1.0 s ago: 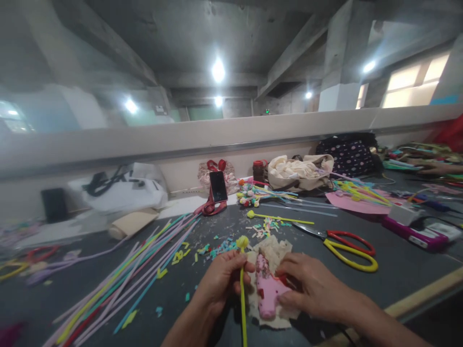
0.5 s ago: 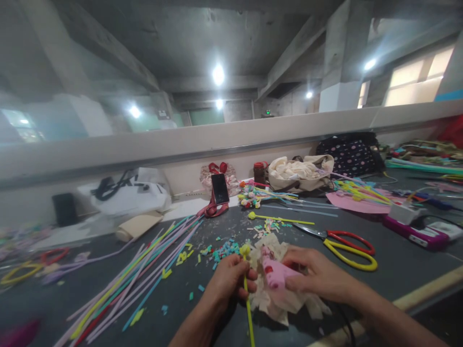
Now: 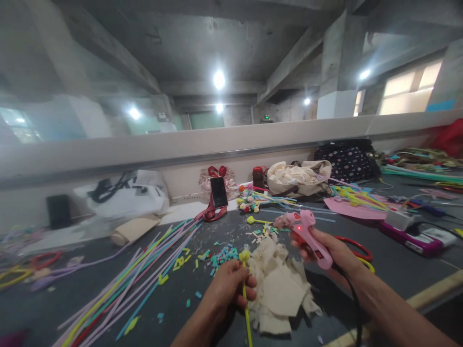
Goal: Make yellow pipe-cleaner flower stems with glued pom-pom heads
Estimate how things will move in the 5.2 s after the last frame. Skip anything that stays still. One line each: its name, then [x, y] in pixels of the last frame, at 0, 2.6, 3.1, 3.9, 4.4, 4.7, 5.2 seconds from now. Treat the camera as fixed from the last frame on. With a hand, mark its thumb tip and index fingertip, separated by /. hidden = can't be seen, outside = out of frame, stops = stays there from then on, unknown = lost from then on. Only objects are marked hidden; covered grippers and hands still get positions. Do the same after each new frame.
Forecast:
yellow pipe-cleaner stem with pom-pom head: [245, 294] [245, 282] [245, 283] [244, 284] [257, 295] [258, 297] [272, 293]
pink hot glue gun: [305, 232] hidden hidden [274, 293] [277, 307] stops
left hand: [250, 270]/[247, 274] [250, 263]/[252, 268] [251, 263]/[253, 271] [252, 265]/[252, 276] [267, 284]/[269, 310] [267, 283]/[273, 308] [268, 310]/[270, 319]

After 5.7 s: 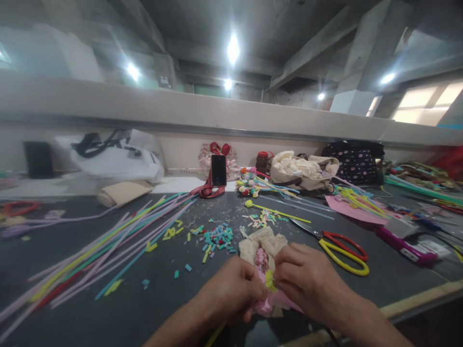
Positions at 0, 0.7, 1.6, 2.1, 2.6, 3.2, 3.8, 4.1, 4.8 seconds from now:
yellow pipe-cleaner stem with pom-pom head: [268, 281] [268, 279] [264, 254] [256, 244] [261, 251] [259, 274] [254, 268] [245, 258] [246, 257]
left hand: [259, 298]/[261, 308] [259, 296]/[260, 309] [262, 257]/[262, 278] [251, 249]/[253, 263] [260, 256]/[256, 284] [265, 256]/[270, 289] [265, 256]/[258, 267] [252, 241]/[250, 261] [251, 240]/[249, 244]
right hand: [278, 276]/[280, 292] [278, 277]/[281, 291] [289, 259]/[278, 255] [285, 265]/[273, 262] [269, 280]/[257, 256] [270, 275]/[267, 260] [276, 238]/[268, 230] [278, 237]/[288, 250] [244, 274]/[248, 290]

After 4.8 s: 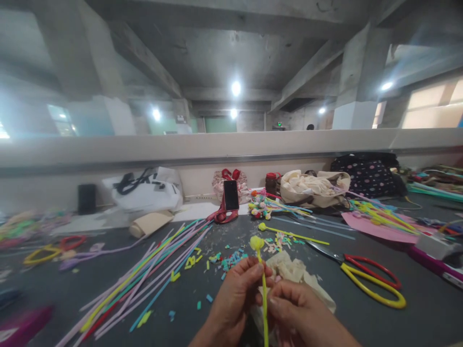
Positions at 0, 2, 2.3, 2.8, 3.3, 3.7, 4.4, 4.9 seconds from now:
yellow pipe-cleaner stem with pom-pom head: [264, 284] hidden [274, 276] [269, 282] [264, 281] [261, 286] stops
scissors with red and yellow handles: [353, 269] [353, 269] [353, 269] [353, 269] [353, 269] [350, 267] [363, 280] [332, 263]
left hand: [267, 266]/[265, 271] [260, 260]/[267, 285] [267, 268]/[272, 275] [270, 273]/[270, 281] [269, 267]/[269, 282] [273, 271]/[269, 277] [264, 261]/[266, 269] [263, 266]/[265, 274]

